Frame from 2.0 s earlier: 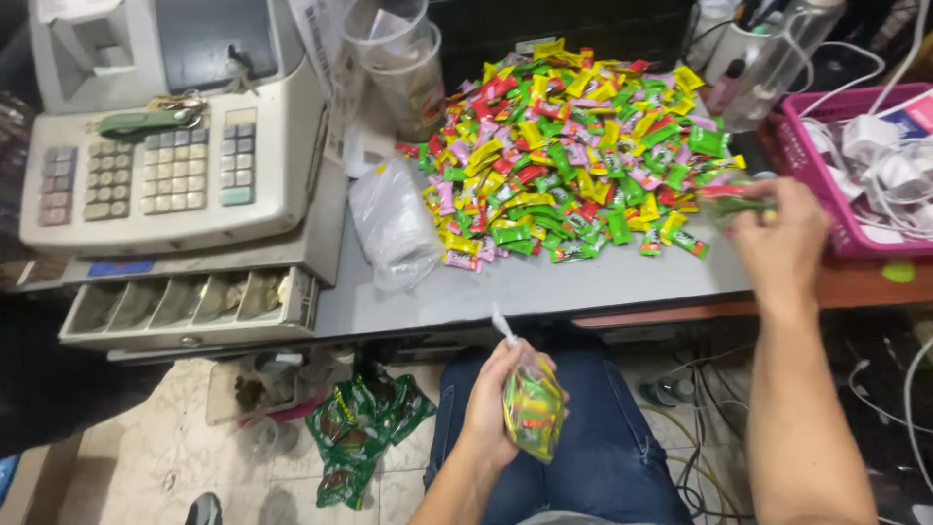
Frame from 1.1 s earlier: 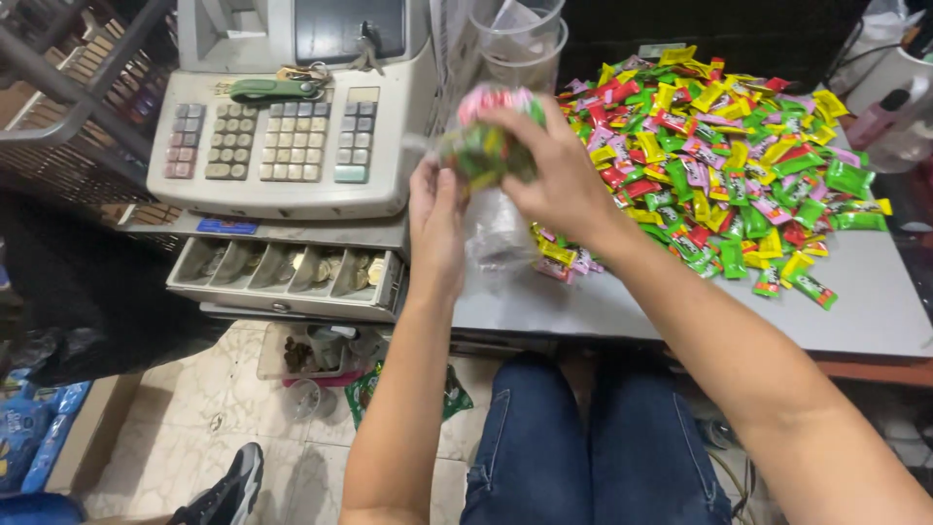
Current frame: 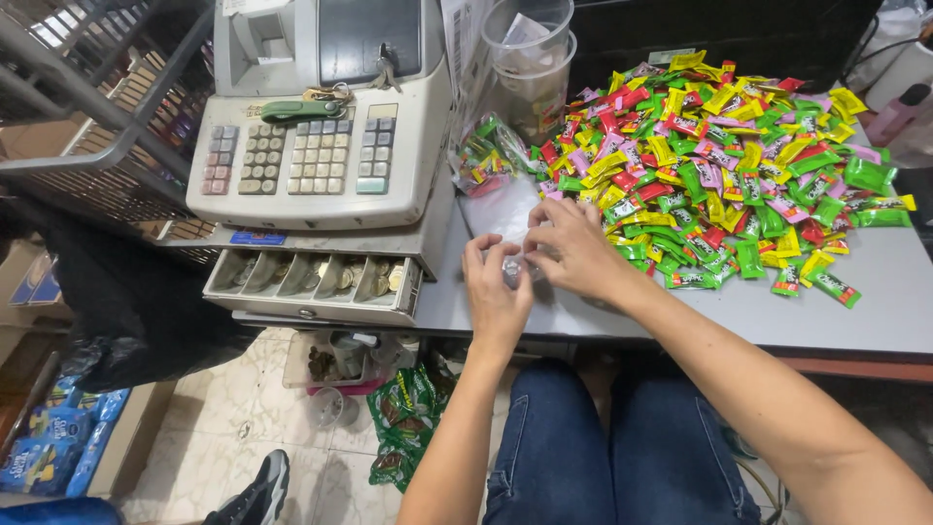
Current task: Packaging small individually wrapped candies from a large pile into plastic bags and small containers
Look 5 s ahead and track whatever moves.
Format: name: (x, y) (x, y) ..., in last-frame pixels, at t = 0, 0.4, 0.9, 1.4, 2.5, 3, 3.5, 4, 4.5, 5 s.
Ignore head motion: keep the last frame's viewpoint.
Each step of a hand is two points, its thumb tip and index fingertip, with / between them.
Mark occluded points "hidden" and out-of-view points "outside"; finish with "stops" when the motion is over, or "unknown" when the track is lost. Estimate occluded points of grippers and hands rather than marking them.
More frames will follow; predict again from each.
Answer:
small clear plastic bag: hidden hidden (520, 252) (539, 259) (765, 459) (714, 457) (708, 444) (737, 414) (738, 402) (719, 423)
left hand: (519, 268)/(515, 256) (518, 267)/(524, 260) (525, 265)/(522, 274) (509, 267)/(510, 265) (724, 415)/(743, 406) (697, 411)/(700, 419) (677, 415)/(692, 430) (653, 421)/(650, 402) (644, 416)/(629, 396) (678, 427)/(638, 417)
right hand: (530, 258)/(534, 257) (540, 252)/(543, 253) (522, 263)/(518, 244) (567, 240)/(560, 240) (796, 410)/(820, 410) outside (731, 410)/(718, 396) (844, 362)/(843, 356) (859, 340)/(897, 334) (695, 430)/(745, 445)

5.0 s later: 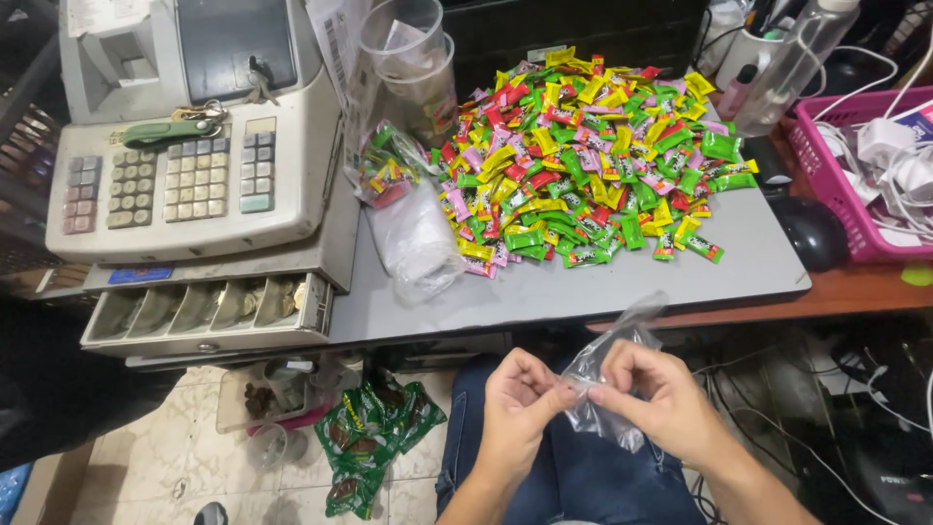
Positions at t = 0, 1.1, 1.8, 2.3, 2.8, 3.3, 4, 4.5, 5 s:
small clear plastic bag: (609, 379) (586, 374) (586, 404) (603, 377) (609, 349) (600, 365) stops
green wrapped candy: (703, 248) (703, 248) (703, 248) (720, 251) (583, 373) (591, 369) (585, 355) (588, 355) hidden
yellow wrapped candy: (685, 230) (685, 230) (685, 230) (685, 230) (685, 230) (682, 237) (588, 370) hidden hidden
green wrapped candy with orange end: (665, 245) (665, 245) (665, 245) (665, 245) (665, 245) (665, 245) (665, 245) (658, 266) hidden
left hand: (576, 390)/(542, 387) (567, 395)/(538, 364) (565, 394)/(577, 400) (556, 397)/(596, 358) (586, 382)/(615, 332) (576, 381)/(599, 334) (579, 370)/(596, 327) stops
right hand: (591, 390)/(632, 395) (611, 354)/(630, 361) (610, 408)/(593, 404) (697, 254)/(707, 247) (605, 375)/(591, 382) (691, 251)/(673, 231) (621, 321)/(619, 319) (663, 280)/(677, 281) (670, 267)/(683, 256)

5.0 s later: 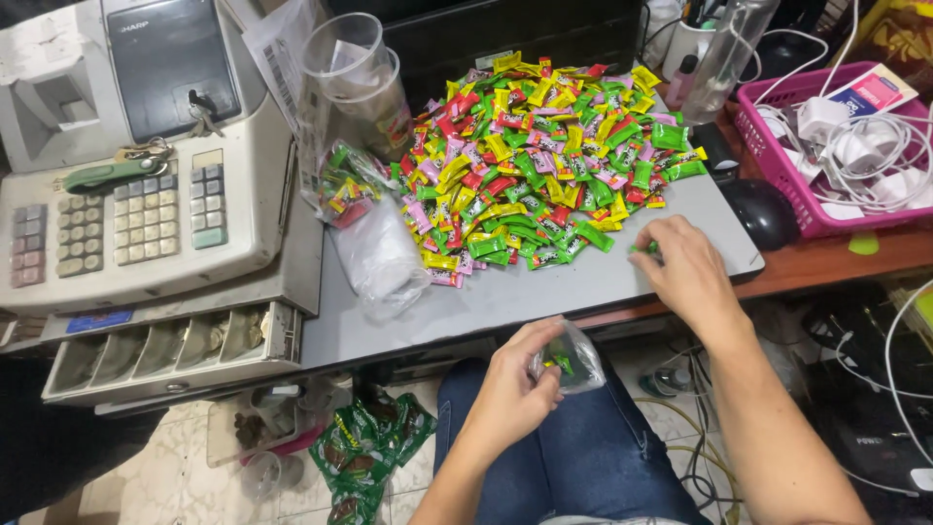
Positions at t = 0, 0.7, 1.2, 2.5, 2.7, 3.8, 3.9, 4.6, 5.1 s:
small clear plastic bag: (569, 360) (559, 362) (552, 354) (567, 341) (564, 334) (557, 343) (559, 343) (570, 349) (581, 350)
red wrapped candy: hidden hidden hidden (588, 293) (571, 340) hidden hidden hidden hidden
left hand: (552, 371)/(569, 327) (545, 371)/(559, 330) (537, 366)/(549, 321) (560, 352)/(558, 304) (560, 346)/(553, 297) (552, 355)/(551, 304) (553, 356)/(552, 306) (565, 362)/(565, 311) (577, 368)/(577, 314)
right hand: (634, 259)/(645, 248) (608, 239)/(595, 227) (640, 238)/(620, 234) (606, 298)/(605, 283) (588, 315)/(571, 315) (644, 209)/(641, 199) (650, 204)/(651, 199) (647, 201)/(637, 175) (599, 310)/(597, 282)

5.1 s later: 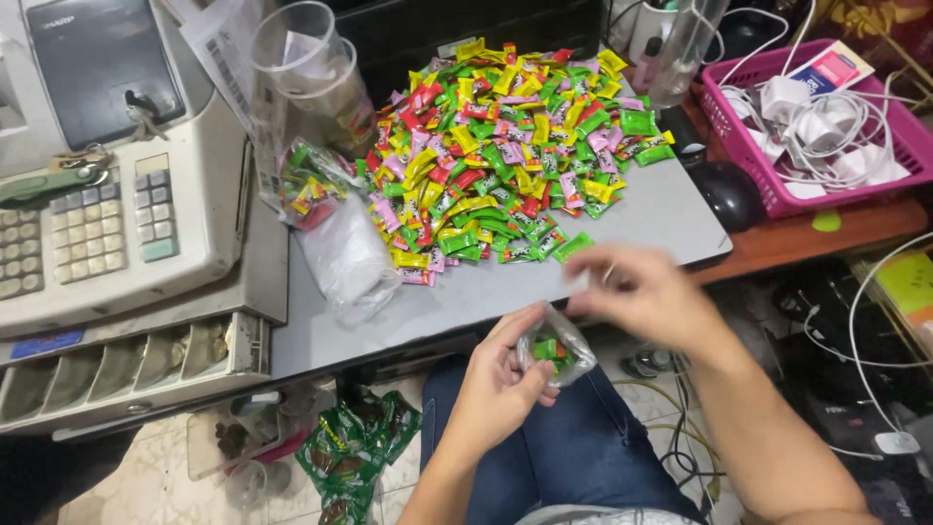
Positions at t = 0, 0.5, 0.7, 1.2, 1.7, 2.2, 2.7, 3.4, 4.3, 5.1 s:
small clear plastic bag: (555, 347) (540, 349) (551, 348) (520, 353) (526, 347) (522, 344) (522, 345) (528, 345) (512, 338) (508, 340)
yellow wrapped candy: (598, 191) (626, 200) (546, 341) (513, 360) hidden hidden hidden hidden hidden hidden
green wrapped candy: hidden hidden hidden (582, 199) (580, 206) (526, 323) (514, 348) (527, 347) hidden hidden
pink wrapped candy: hidden hidden hidden hidden (548, 164) (548, 164) (548, 164) (550, 164) (515, 353) (512, 353)
yellow wrapped candy: hidden hidden hidden hidden hidden hidden hidden (525, 180) (529, 176) (496, 344)
left hand: (552, 365)/(550, 311) (538, 364)/(535, 313) (548, 363)/(543, 309) (519, 366)/(513, 313) (525, 359)/(518, 308) (521, 353)/(511, 303) (521, 360)/(512, 307) (525, 359)/(518, 307) (517, 351)/(502, 301) (518, 352)/(498, 302)
right hand: (571, 305)/(569, 277) (646, 207)/(641, 192) (568, 340)/(557, 330) (578, 199)/(569, 185) (568, 223)/(576, 193) (528, 333)/(519, 323) (553, 196)/(569, 179) (546, 180)/(563, 162) (521, 188)/(532, 177) (585, 205)/(582, 190)

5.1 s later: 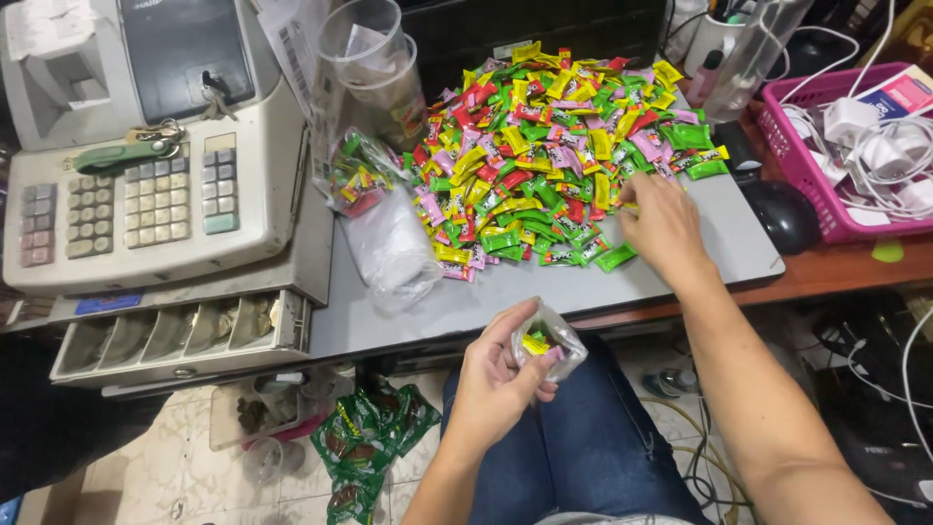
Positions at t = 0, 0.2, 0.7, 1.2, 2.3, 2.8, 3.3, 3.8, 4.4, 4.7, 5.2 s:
yellow wrapped candy: (601, 190) (601, 190) (599, 190) (609, 194) (536, 339) (523, 335) (528, 334) hidden hidden hidden hidden
red wrapped candy: hidden hidden hidden (595, 209) (567, 294) (534, 348) (540, 349) hidden hidden hidden hidden
red wrapped candy: hidden hidden hidden hidden hidden hidden hidden hidden (636, 213) (632, 214) (548, 341)
left hand: (557, 354)/(539, 303) (558, 352)/(540, 302) (560, 357)/(543, 306) (558, 356)/(547, 304) (557, 353)/(540, 302) (531, 357)/(523, 299) (542, 352)/(531, 299) (545, 356)/(536, 302) (548, 349)/(536, 299) (546, 351)/(533, 300) (563, 352)/(551, 300)
right hand: (629, 215)/(628, 200) (607, 227)/(633, 217) (590, 205)/(602, 178) (610, 203)/(604, 185) (571, 299)/(568, 293) (580, 218)/(572, 213) (603, 185)/(603, 183) (585, 233)/(587, 209) (570, 310)/(566, 302) (637, 230)/(649, 227) (562, 343)/(560, 345)

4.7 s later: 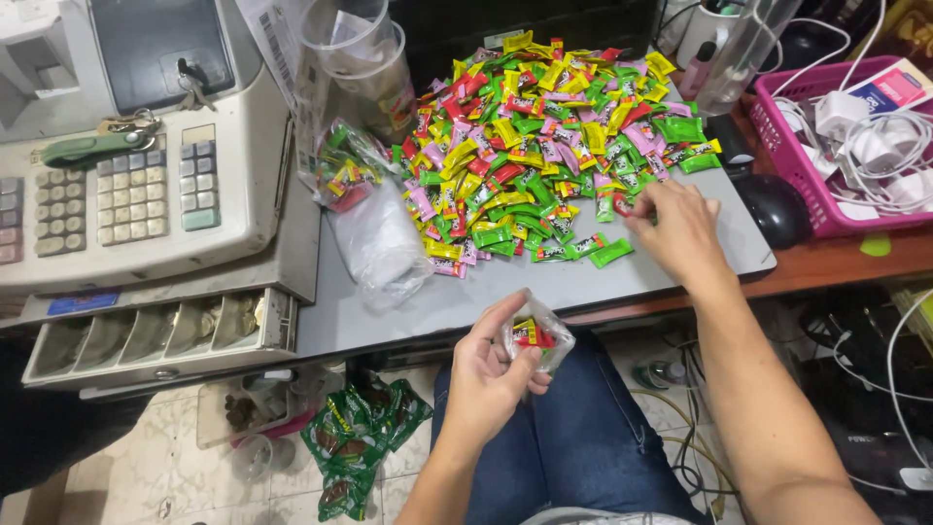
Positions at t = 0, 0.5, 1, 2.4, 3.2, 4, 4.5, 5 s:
small clear plastic bag: (536, 335) (544, 338) (542, 334) (545, 334) (543, 332) (540, 338) (568, 352) (484, 354)
red wrapped candy: (624, 207) (540, 339) hidden hidden hidden hidden hidden hidden
yellow wrapped candy: hidden hidden hidden (545, 305) (535, 335) hidden hidden hidden
left hand: (538, 348)/(525, 296) (556, 348)/(543, 296) (542, 347)/(531, 296) (548, 342)/(534, 288) (541, 353)/(527, 296) (489, 313)/(509, 297) (516, 326)/(527, 324) (524, 347)/(560, 323)
right hand: (629, 224)/(641, 221) (554, 339)/(552, 342) (676, 185)/(682, 176) (553, 304)/(559, 294) (567, 182)/(586, 165) (547, 325)/(542, 321) (559, 331)/(557, 316) (547, 454)/(580, 456)

